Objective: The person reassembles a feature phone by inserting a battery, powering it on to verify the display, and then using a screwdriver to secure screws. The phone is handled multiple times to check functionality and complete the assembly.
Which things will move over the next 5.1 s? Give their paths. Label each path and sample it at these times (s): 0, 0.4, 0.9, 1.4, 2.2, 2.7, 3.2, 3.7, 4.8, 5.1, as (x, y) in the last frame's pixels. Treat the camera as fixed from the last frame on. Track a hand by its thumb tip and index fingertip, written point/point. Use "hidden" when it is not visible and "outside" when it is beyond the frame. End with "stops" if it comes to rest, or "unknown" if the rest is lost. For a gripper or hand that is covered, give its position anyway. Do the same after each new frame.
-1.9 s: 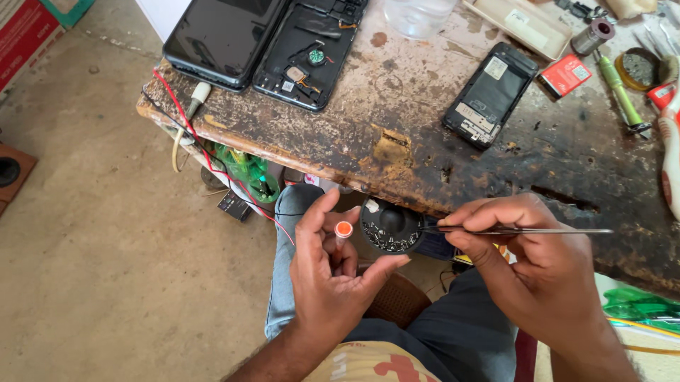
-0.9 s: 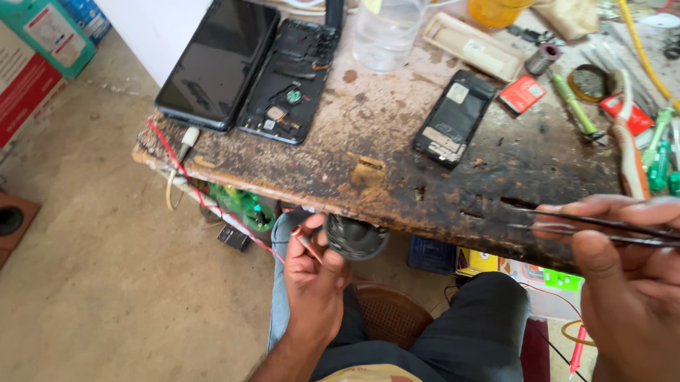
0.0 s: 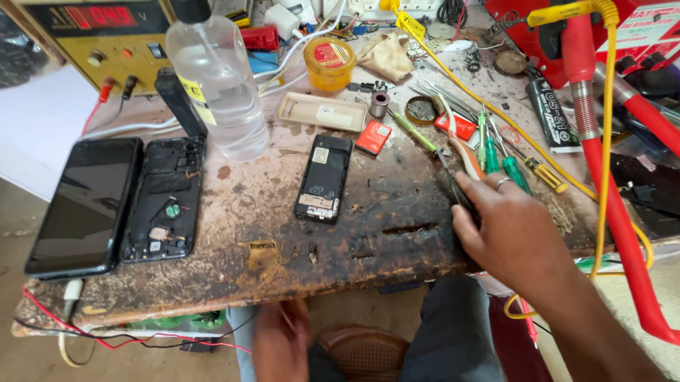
black feature phone: (324, 178) (324, 178) (324, 178) (324, 178) (316, 149) (320, 145) (321, 150) (332, 158) (336, 156) (340, 158)
black metal tweezers: (459, 193) (454, 186) (447, 175) stops
small orange screwdriver: (287, 316) (362, 181) (420, 119) (458, 81) (436, 84) stops
light green precision screwdriver with black cap: (418, 136) (418, 136) (418, 136) (418, 136) (408, 161) (399, 164) (377, 227) (411, 97) (403, 105) (408, 105)
left hand: (275, 289)/(283, 283) (374, 218)/(374, 195) (342, 203)/(336, 123) (308, 245)/(335, 130) (330, 178)/(327, 86) (336, 158)/(320, 73) (343, 132)/(336, 96) (351, 140)/(349, 119) (354, 135)/(358, 115) (360, 135)/(361, 117)
right hand: (460, 206)/(463, 174) (417, 201)/(406, 156) (430, 160)/(433, 118) (435, 133)/(445, 125) (397, 188)/(406, 178) (389, 174)/(388, 159) (383, 224)/(367, 209) (383, 113)/(379, 114) (374, 112)/(372, 105) (378, 113)/(376, 106)

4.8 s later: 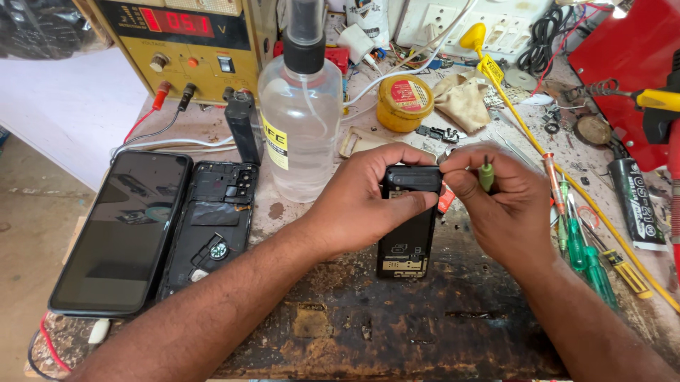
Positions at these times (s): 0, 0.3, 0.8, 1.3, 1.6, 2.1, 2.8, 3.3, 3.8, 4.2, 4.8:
black feature phone: (407, 225) (412, 229) (406, 234) (395, 235) (395, 247) (394, 249) (391, 250) (389, 250) stops
light green precision screwdriver with black cap: (487, 175) (491, 175) (479, 188) (511, 159) (519, 179) (494, 183) (481, 182) (468, 180) (463, 183) stops
left hand: (428, 201)/(434, 177) (436, 204)/(437, 180) (435, 202)/(437, 185) (418, 196)/(429, 177) (416, 207)/(426, 195) (417, 208)/(426, 195) (414, 210)/(424, 197) (412, 209)/(420, 197) (411, 209)/(420, 198) (411, 210)/(419, 199) (409, 205)/(415, 195)
right hand: (451, 176)/(449, 167) (454, 176)/(452, 167) (440, 188)/(442, 172) (516, 161)/(533, 145) (543, 174)/(587, 160) (510, 181)/(560, 176) (478, 188)/(537, 170) (463, 195)/(508, 168) (446, 195)/(498, 164) (445, 189)/(505, 168) (440, 200)/(493, 173)

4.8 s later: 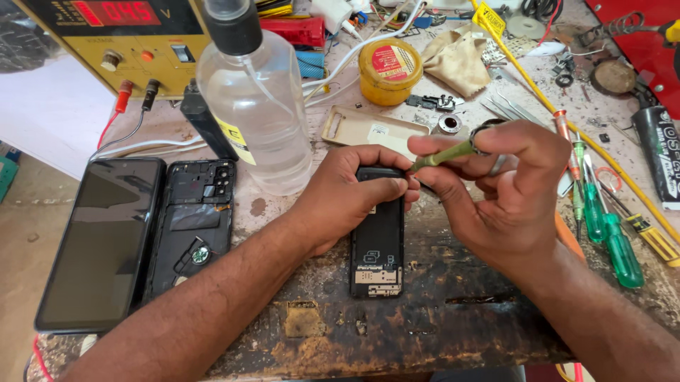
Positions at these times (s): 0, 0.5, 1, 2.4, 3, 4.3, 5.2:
light green precision screwdriver with black cap: (450, 153) (443, 157) (459, 185) (448, 156) (466, 130) (459, 154) (450, 158)
left hand: (403, 183)/(410, 171) (404, 185)/(413, 174) (406, 187)/(385, 152) (419, 198)/(426, 173) (416, 193)/(427, 169) (412, 204)/(420, 185) (406, 202)/(411, 184)
right hand: (434, 175)/(487, 141) (427, 173)/(482, 140) (466, 210)/(449, 201) (433, 173)/(425, 166) (469, 155)/(450, 134) (464, 172)/(519, 143) (423, 178)/(477, 153)

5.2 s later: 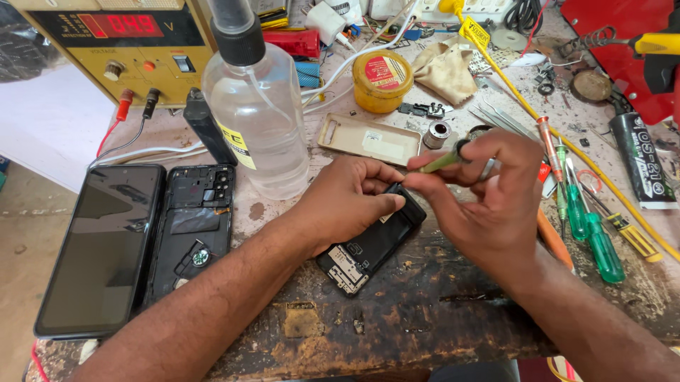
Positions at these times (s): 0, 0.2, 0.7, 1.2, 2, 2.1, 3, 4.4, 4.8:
black feature phone: (374, 240) (374, 239) (373, 240) (373, 239) (365, 233) (362, 229) (404, 210) (399, 208) (388, 215)
light green precision screwdriver with black cap: (440, 162) (437, 156) (439, 156) (436, 157) (436, 256) (429, 258) (463, 169) (447, 133) (441, 140)
left hand: (399, 206)/(404, 189) (401, 206)/(406, 188) (401, 207)/(407, 190) (399, 205)/(403, 185) (391, 194)/(377, 176) (390, 193)/(373, 176) (406, 193)/(405, 161) (407, 172)/(419, 140) (399, 171)/(420, 143)
right hand: (415, 182)/(465, 157) (418, 177)/(467, 140) (420, 175)/(471, 136) (419, 175)/(470, 142) (424, 271)/(415, 254) (416, 274)/(417, 258) (446, 180)/(444, 186) (424, 147)/(420, 140) (420, 157)/(423, 144)

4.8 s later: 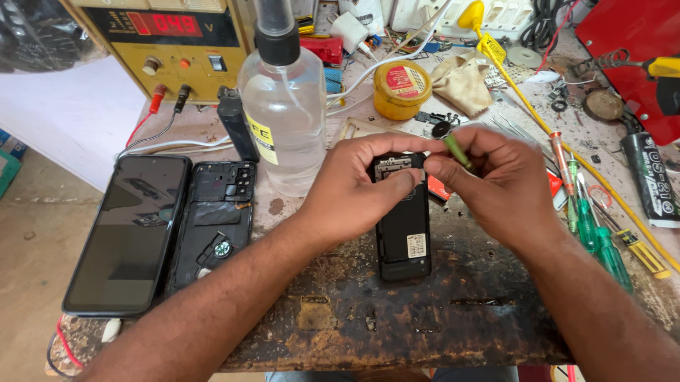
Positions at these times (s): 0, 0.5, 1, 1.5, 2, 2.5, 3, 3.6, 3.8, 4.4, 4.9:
black feature phone: (402, 219) (399, 228) (389, 240) (388, 241) (391, 241) (389, 242) (382, 240) (381, 239) (379, 240) (375, 237) (386, 229)
light green precision screwdriver with black cap: (456, 150) (447, 149) (472, 130) (488, 130) (486, 144) (475, 147) (462, 153) (464, 154) (458, 154) (455, 157) (467, 204)
left hand: (415, 177)/(436, 151) (411, 185)/(422, 169) (403, 193)/(415, 183) (403, 196)/(416, 187) (407, 197)/(421, 183) (408, 198)/(418, 183) (402, 197)/(418, 174) (402, 195)/(413, 170) (401, 196)/(415, 170) (401, 194)/(418, 167) (412, 186)/(392, 159)
right hand: (434, 165)/(438, 152) (435, 167)/(431, 145) (464, 137)/(482, 102) (474, 142)/(549, 100) (466, 161)/(542, 124) (457, 165)/(523, 126) (455, 164)/(506, 134) (435, 169)/(499, 126) (441, 172)/(493, 132) (429, 176)/(485, 139) (450, 227)/(442, 205)

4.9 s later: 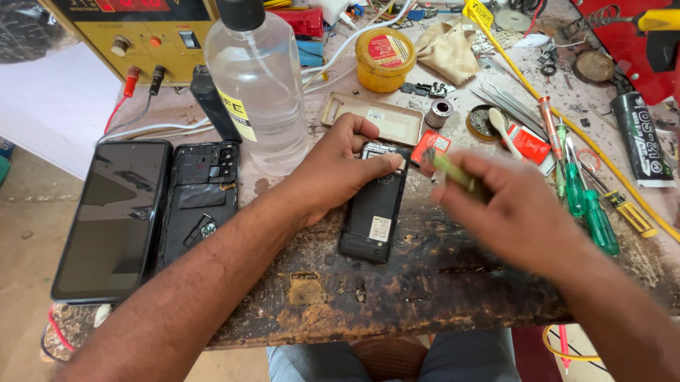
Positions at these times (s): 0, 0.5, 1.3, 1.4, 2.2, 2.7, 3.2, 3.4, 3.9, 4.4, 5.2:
black feature phone: (375, 204) (378, 211) (385, 211) (384, 210) (387, 214) (382, 221) (382, 222) (382, 222) (380, 223) (376, 225) (373, 226)
light green precision screwdriver with black cap: (455, 174) (449, 199) (445, 139) (439, 143) (450, 139) (479, 119) (469, 126) (465, 127) (458, 142) (455, 134) (440, 136)
left hand: (399, 158)/(379, 132) (403, 173)/(412, 153) (409, 171)/(408, 132) (408, 173)/(407, 132) (410, 177)/(414, 137) (406, 186)/(413, 167) (407, 186)/(413, 167) (406, 187)/(414, 167) (404, 188)/(414, 171) (401, 190)/(411, 173) (399, 190)/(405, 171)
right hand: (439, 198)/(430, 176) (428, 211)/(428, 202) (423, 156)/(414, 147) (421, 157)/(416, 147) (429, 162)/(420, 148) (458, 136)/(535, 87) (452, 143)/(515, 105) (448, 144)/(512, 107) (452, 145)/(505, 119) (429, 146)/(498, 101) (421, 163)/(465, 118)

